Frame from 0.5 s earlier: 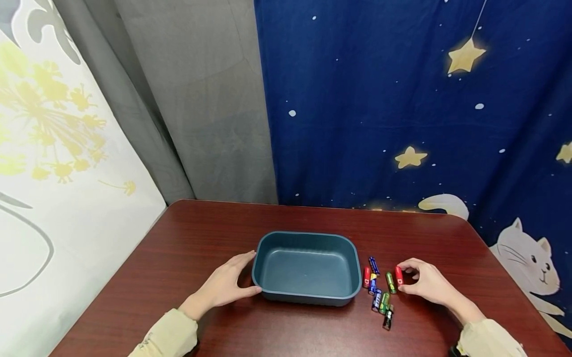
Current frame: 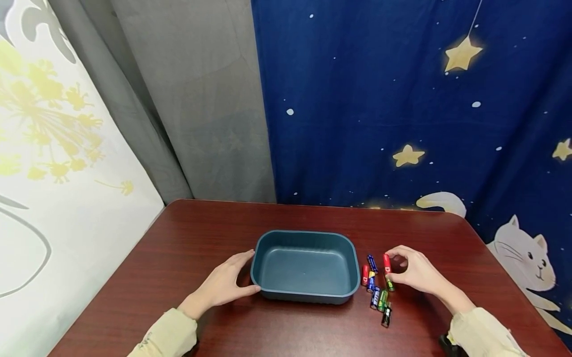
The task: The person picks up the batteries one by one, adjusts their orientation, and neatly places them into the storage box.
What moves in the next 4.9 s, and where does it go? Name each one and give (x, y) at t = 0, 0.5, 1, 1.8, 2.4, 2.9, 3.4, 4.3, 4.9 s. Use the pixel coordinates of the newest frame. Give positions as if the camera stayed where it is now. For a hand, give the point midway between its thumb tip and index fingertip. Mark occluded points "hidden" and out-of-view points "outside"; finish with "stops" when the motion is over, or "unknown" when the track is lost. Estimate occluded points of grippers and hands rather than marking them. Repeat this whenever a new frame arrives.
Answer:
red battery: (387, 264) (368, 255) (344, 252) (318, 256) (299, 253) (283, 259) (275, 264) (266, 265) (267, 266)
right hand: (381, 268) (362, 258) (337, 256) (312, 259) (292, 257) (277, 262) (268, 269) (260, 270) (262, 262)

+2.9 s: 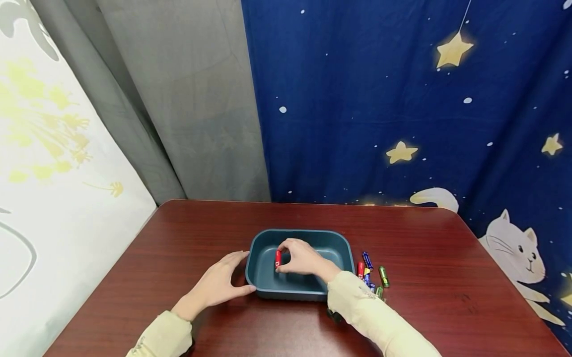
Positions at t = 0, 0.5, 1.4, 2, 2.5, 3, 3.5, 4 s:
red battery: (278, 259) (270, 264) (261, 265) stops
right hand: (272, 262) (263, 269) (255, 270) (257, 262) (274, 252) (293, 250) (321, 248) (354, 252)

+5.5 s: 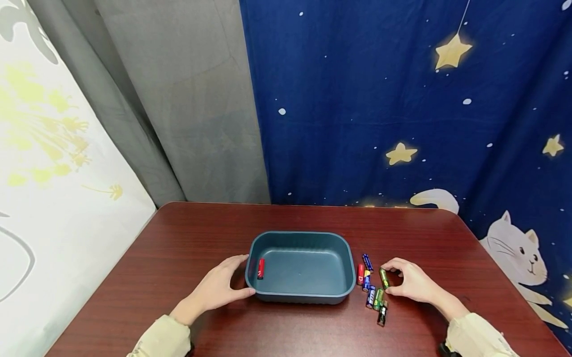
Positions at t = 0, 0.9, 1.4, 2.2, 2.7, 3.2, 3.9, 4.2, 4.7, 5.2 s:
yellow-green battery: (384, 279) (379, 264) (361, 248) (327, 240) (313, 245) (296, 251) (275, 263) (271, 268) stops
right hand: (379, 282) (374, 268) (356, 251) (321, 243) (307, 249) (289, 255) (269, 265) (264, 270) (264, 270) (260, 270)

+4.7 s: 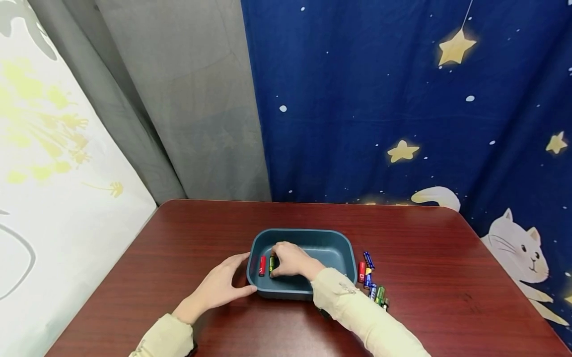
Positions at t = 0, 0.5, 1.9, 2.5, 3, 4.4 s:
right hand: (266, 268) (261, 268) (301, 256) (340, 257) (365, 272) (379, 315)

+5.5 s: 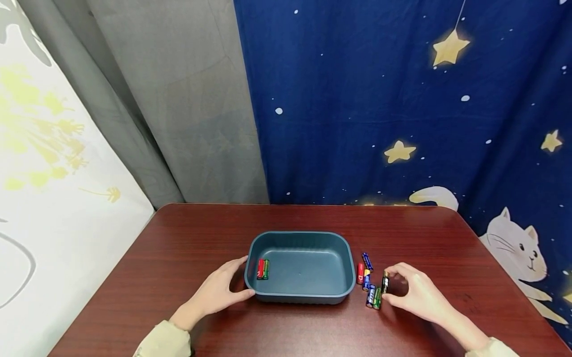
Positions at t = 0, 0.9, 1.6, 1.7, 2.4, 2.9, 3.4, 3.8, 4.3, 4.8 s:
black battery: (385, 285) (344, 249) (305, 248) (300, 249) (279, 261) (274, 263) (272, 266) stops
right hand: (379, 288) (338, 251) (298, 249) (293, 250) (272, 264) (268, 266) (266, 270) (263, 270) (269, 261) (285, 262)

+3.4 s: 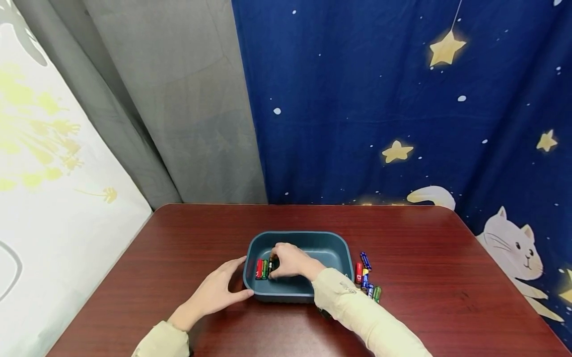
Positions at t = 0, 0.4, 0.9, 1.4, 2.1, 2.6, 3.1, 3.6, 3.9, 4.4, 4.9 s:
green battery: (377, 295) (377, 295) (377, 295) (377, 295) (377, 295) (377, 295) (377, 296) (378, 294) (380, 288) (374, 264) (351, 251)
right hand: (264, 270) (262, 270) (268, 261) (284, 262) (349, 262) (371, 286) (370, 301) (373, 299) (374, 292) (369, 268) (345, 255)

